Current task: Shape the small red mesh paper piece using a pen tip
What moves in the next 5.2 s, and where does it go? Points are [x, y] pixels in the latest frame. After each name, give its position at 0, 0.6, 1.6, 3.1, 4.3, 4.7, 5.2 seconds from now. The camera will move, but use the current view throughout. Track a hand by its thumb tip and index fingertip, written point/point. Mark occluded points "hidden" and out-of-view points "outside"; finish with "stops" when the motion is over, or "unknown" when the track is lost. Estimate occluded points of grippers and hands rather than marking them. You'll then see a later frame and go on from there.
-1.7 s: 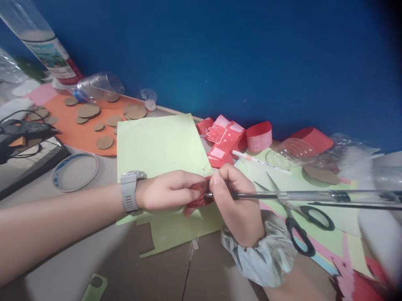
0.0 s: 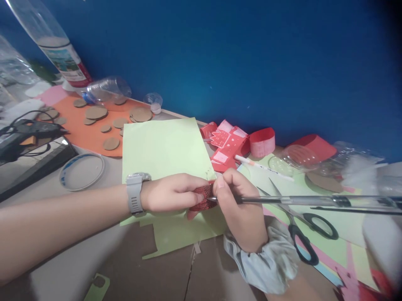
clear pen with black cap: [305, 201] [303, 202] [303, 202] [309, 207] [307, 209] [303, 205] [306, 203]

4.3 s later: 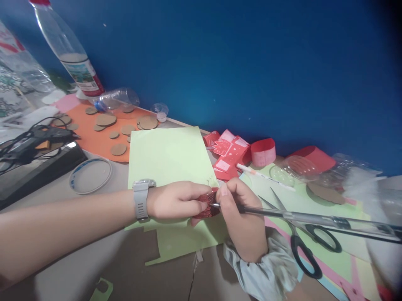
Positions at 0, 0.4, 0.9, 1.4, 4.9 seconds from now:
small red mesh-patterned paper piece: [207, 205] [208, 204] [208, 205] [208, 204] [214, 200]

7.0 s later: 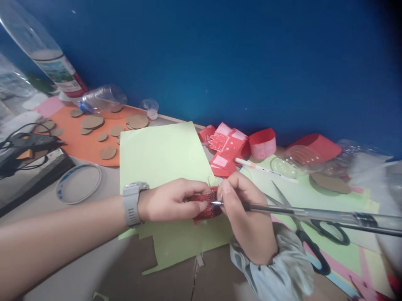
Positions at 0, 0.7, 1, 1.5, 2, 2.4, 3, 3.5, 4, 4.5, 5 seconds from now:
clear pen with black cap: [308, 214] [307, 212] [304, 212] [299, 213] [307, 214] [314, 215] [318, 215] [317, 218] [309, 241] [311, 213] [309, 214]
right hand: [222, 184]/[229, 203] [222, 183]/[228, 204] [223, 184]/[230, 203] [220, 185]/[227, 203] [221, 184]/[226, 204] [222, 184]/[226, 203] [219, 183]/[225, 203] [219, 184]/[225, 203] [220, 189]/[223, 209] [223, 183]/[226, 204] [221, 184]/[226, 204]

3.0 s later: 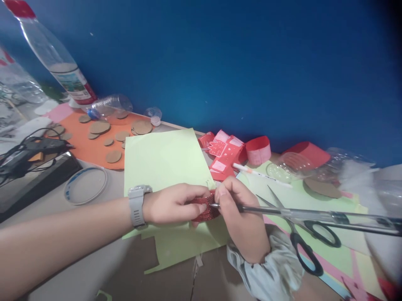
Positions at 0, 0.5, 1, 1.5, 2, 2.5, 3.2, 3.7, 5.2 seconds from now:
clear pen with black cap: [305, 215] [304, 217] [296, 238] [299, 213] [297, 214] [299, 220] [302, 217] [302, 214] [298, 216]

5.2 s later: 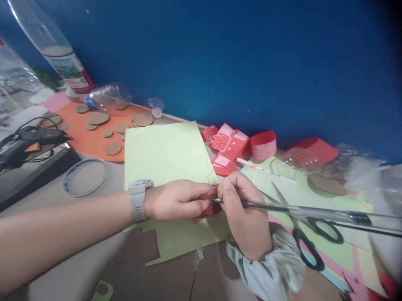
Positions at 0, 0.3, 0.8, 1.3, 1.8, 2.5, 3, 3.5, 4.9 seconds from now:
clear pen with black cap: [308, 212] [308, 210] [312, 226] [311, 219] [306, 218] [307, 217] [308, 216] [310, 214] [306, 225]
left hand: [208, 205]/[204, 212] [209, 206]/[204, 213] [209, 200]/[205, 213] stops

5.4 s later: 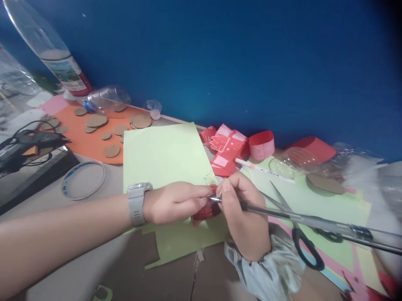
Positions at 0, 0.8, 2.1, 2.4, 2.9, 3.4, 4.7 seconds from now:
clear pen with black cap: [307, 220] [307, 218] [312, 216] [309, 215] [306, 210] [303, 201] [300, 205]

